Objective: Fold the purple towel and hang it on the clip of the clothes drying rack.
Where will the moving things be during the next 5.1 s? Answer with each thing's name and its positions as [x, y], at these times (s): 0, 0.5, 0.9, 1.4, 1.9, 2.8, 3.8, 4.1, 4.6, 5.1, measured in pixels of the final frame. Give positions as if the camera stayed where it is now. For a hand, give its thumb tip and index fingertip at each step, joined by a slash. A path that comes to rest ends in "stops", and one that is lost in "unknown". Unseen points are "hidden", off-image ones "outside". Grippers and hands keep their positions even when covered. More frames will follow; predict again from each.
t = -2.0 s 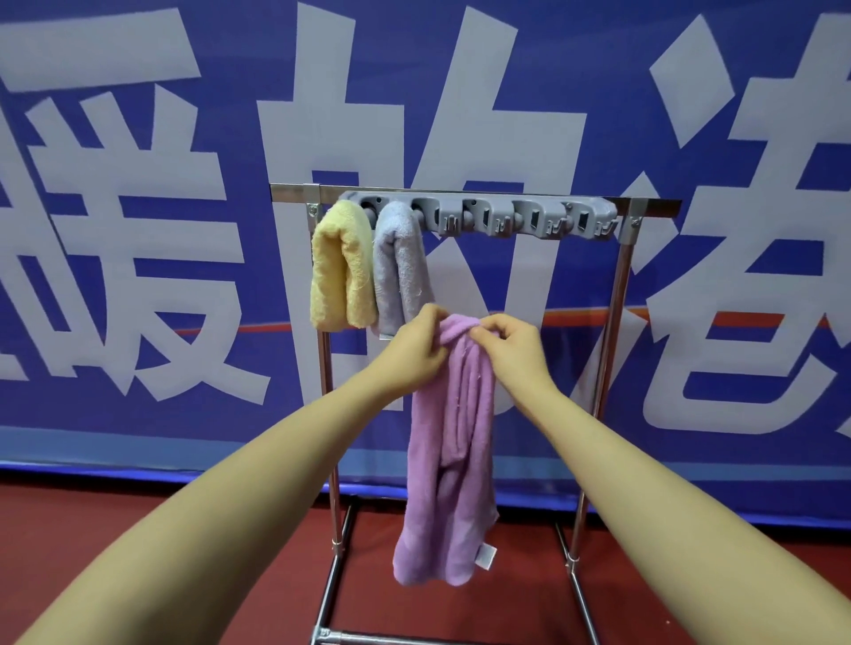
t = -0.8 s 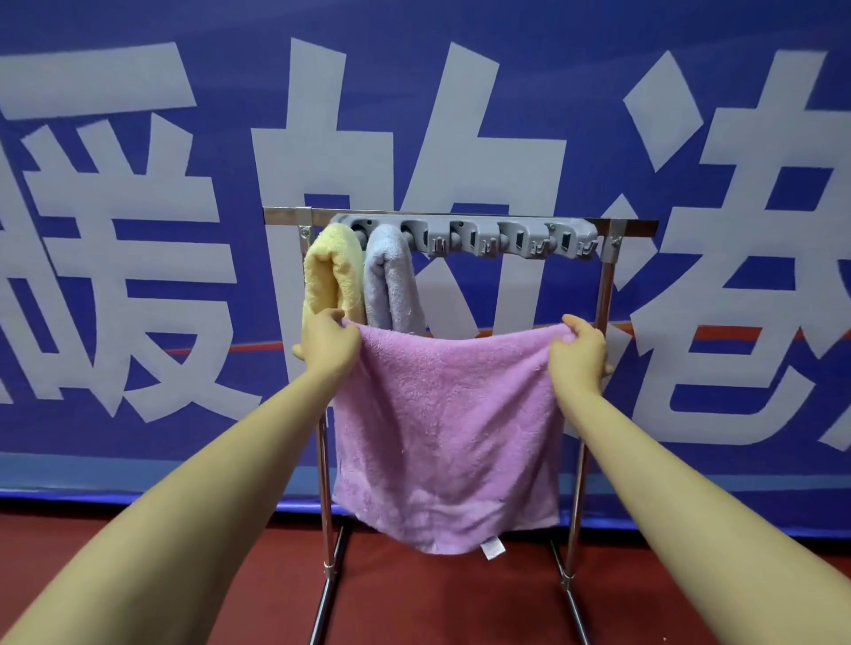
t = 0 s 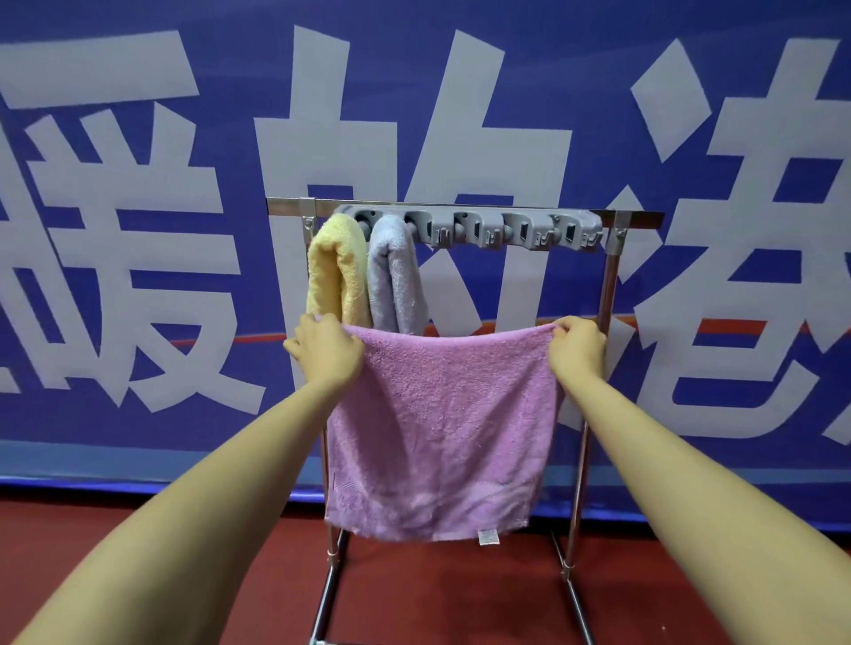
purple towel: [441, 432] [448, 423] [442, 425] [443, 429] [446, 428] [454, 449] [457, 467] [456, 461] [480, 442] [477, 450]
left hand: [336, 337]/[339, 332] [321, 337]/[337, 344] [323, 323]/[336, 327] [317, 334]/[333, 343] [319, 335]/[334, 347] [380, 317]/[394, 323] [467, 352]/[468, 342] [457, 343]/[459, 342] [482, 404]/[449, 398] [431, 376]/[427, 372]
right hand: [561, 326]/[552, 324] [564, 324]/[555, 325] [560, 318]/[545, 319] [561, 330]/[557, 320] [569, 331]/[565, 324] [554, 337]/[534, 334] [475, 354]/[477, 339] [472, 350]/[478, 356] [503, 319]/[508, 326] [533, 329]/[536, 338]

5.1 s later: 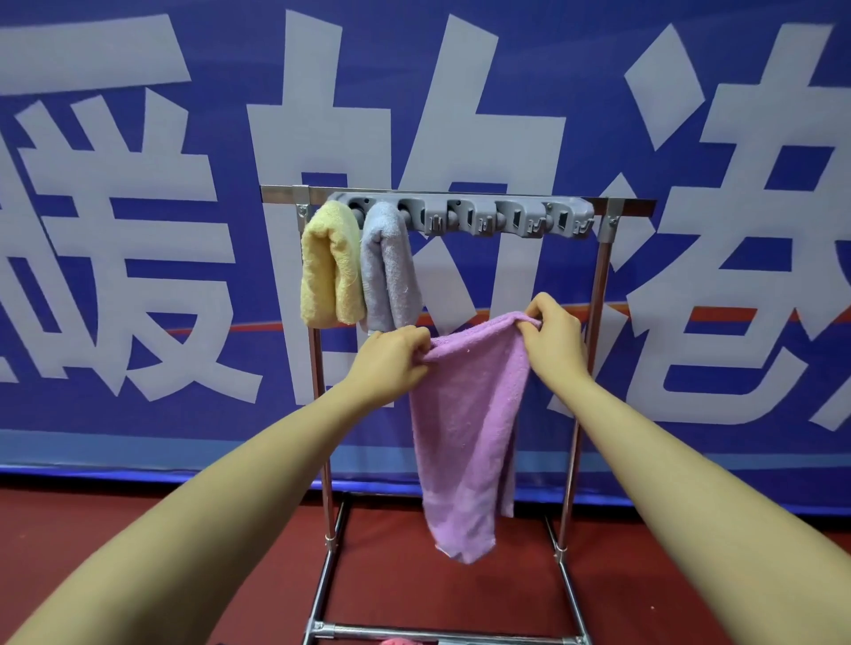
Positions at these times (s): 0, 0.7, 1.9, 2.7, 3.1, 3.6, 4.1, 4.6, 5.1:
purple towel: [468, 432] [437, 432] [431, 431] [452, 459] [427, 431] [442, 458] [445, 408] [445, 380] [410, 384]
left hand: [423, 361]/[419, 357] [391, 332]/[398, 324] [423, 328]/[399, 324] [436, 349]/[434, 344] [426, 339]/[423, 336] [433, 351]/[430, 345] [422, 330]/[418, 309] [434, 360]/[423, 358] [421, 308]/[426, 309]
right hand: [524, 315]/[527, 323] [507, 344]/[500, 345] [436, 330]/[430, 327] [457, 348]/[439, 344] [466, 341]/[463, 340] [472, 348]/[472, 347] [461, 317]/[453, 304] [489, 250]/[486, 233] [454, 333]/[464, 290]

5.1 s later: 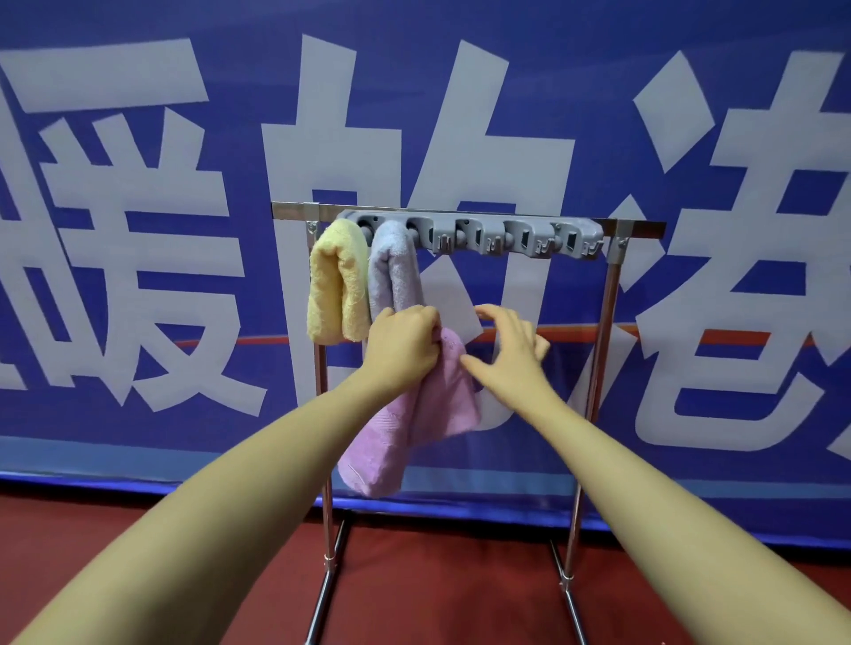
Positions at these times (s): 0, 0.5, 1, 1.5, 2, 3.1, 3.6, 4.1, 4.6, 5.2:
purple towel: [415, 406] [428, 388] [439, 361] [443, 283] [442, 261] [437, 291] [428, 289] [445, 287] stops
left hand: [427, 329]/[432, 329] [412, 331]/[413, 336] [403, 336]/[407, 324] [411, 266]/[424, 234] [414, 234]/[435, 204] [426, 296]/[434, 243] [396, 273]/[399, 279] [403, 272]/[408, 274] [402, 255]/[400, 225] [406, 361]/[408, 349]
right hand: [461, 354]/[471, 311] [474, 347]/[462, 340] [505, 334]/[493, 311] [496, 256]/[489, 223] [491, 243]/[487, 211] [460, 273]/[454, 247] [428, 283]/[459, 263] [446, 303]/[461, 269] [425, 257]/[448, 219] [460, 362]/[458, 347]

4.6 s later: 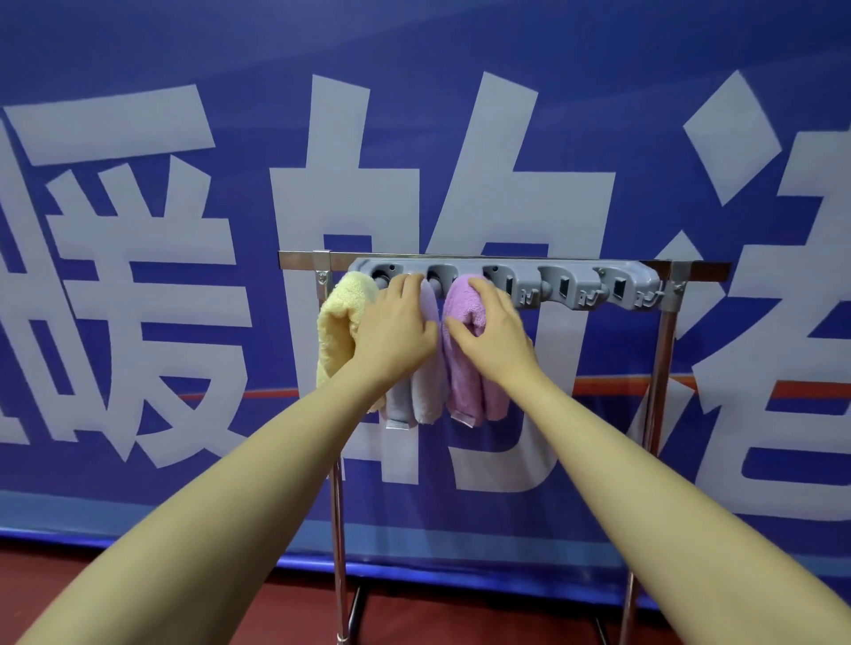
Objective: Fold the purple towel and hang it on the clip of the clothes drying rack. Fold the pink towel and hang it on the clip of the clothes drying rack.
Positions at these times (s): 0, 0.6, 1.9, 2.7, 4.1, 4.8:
left hand: [424, 316]/[420, 280] [431, 449]/[432, 428] outside outside [383, 469]/[397, 453] [463, 473]/[453, 482]
right hand: [450, 317]/[476, 271] [495, 443]/[492, 423] outside outside [542, 478]/[514, 460] [470, 470]/[466, 462]

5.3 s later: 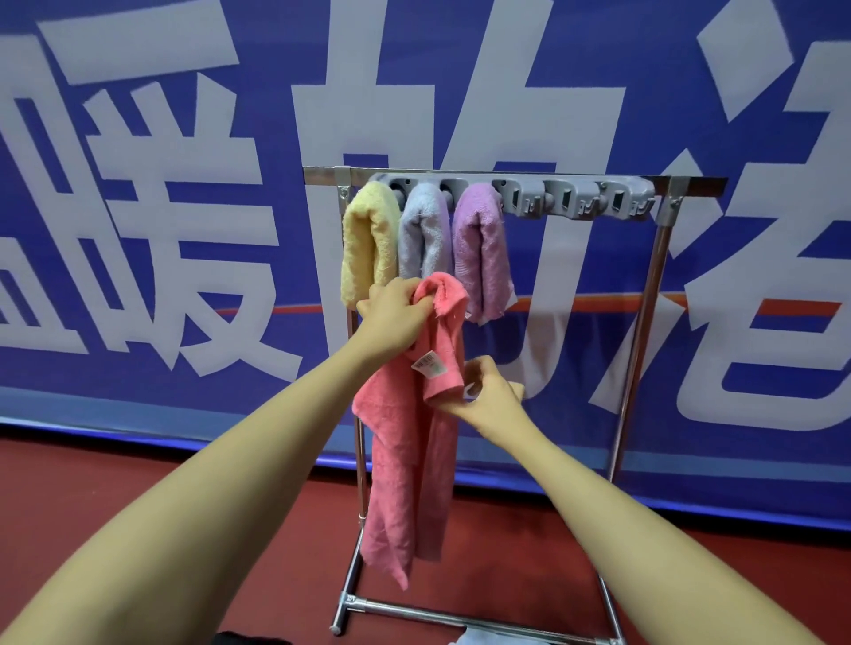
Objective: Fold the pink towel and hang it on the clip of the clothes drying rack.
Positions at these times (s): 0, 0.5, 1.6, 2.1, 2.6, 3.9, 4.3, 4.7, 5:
pink towel: [412, 426] [419, 430] [455, 423] [476, 402] [492, 475] [491, 415] [484, 418] [466, 478] [449, 468]
left hand: [429, 298]/[425, 318] [380, 304]/[354, 310] [433, 381]/[409, 391] [420, 349]/[412, 363] [381, 343]/[383, 337] [455, 358]/[448, 348] [426, 341]/[427, 364] [408, 336]/[399, 367] [448, 333]/[434, 363]
right hand: [425, 398]/[458, 378] [473, 362]/[466, 357] [464, 304]/[473, 325] [511, 302]/[517, 323] [540, 364]/[531, 356] [481, 294]/[467, 290] [520, 309]/[518, 317] [506, 345]/[501, 336] [444, 375]/[444, 371]

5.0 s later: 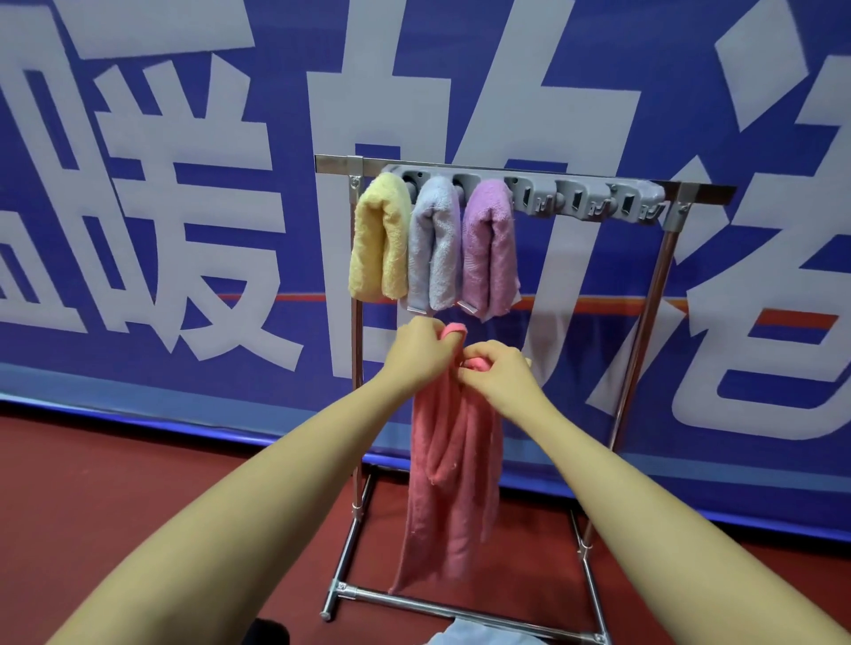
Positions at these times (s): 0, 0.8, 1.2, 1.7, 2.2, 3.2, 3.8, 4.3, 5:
pink towel: [452, 459] [441, 447] [450, 447] [469, 438] [456, 465] [473, 439] [469, 414] [455, 422] [469, 416]
left hand: [456, 327]/[441, 355] [446, 304]/[428, 331] [459, 349]/[449, 333] [455, 348]/[459, 328] [402, 326]/[420, 323] [350, 325]/[374, 318] [364, 316]/[369, 309] [389, 309]/[381, 311] [374, 310]/[383, 311]
right hand: [450, 368]/[450, 364] [438, 365]/[448, 375] [467, 325]/[461, 323] [470, 321]/[465, 318] [517, 344]/[504, 335] [573, 324]/[566, 305] [599, 332]/[589, 326] [590, 340]/[585, 347] [590, 351]/[584, 342]

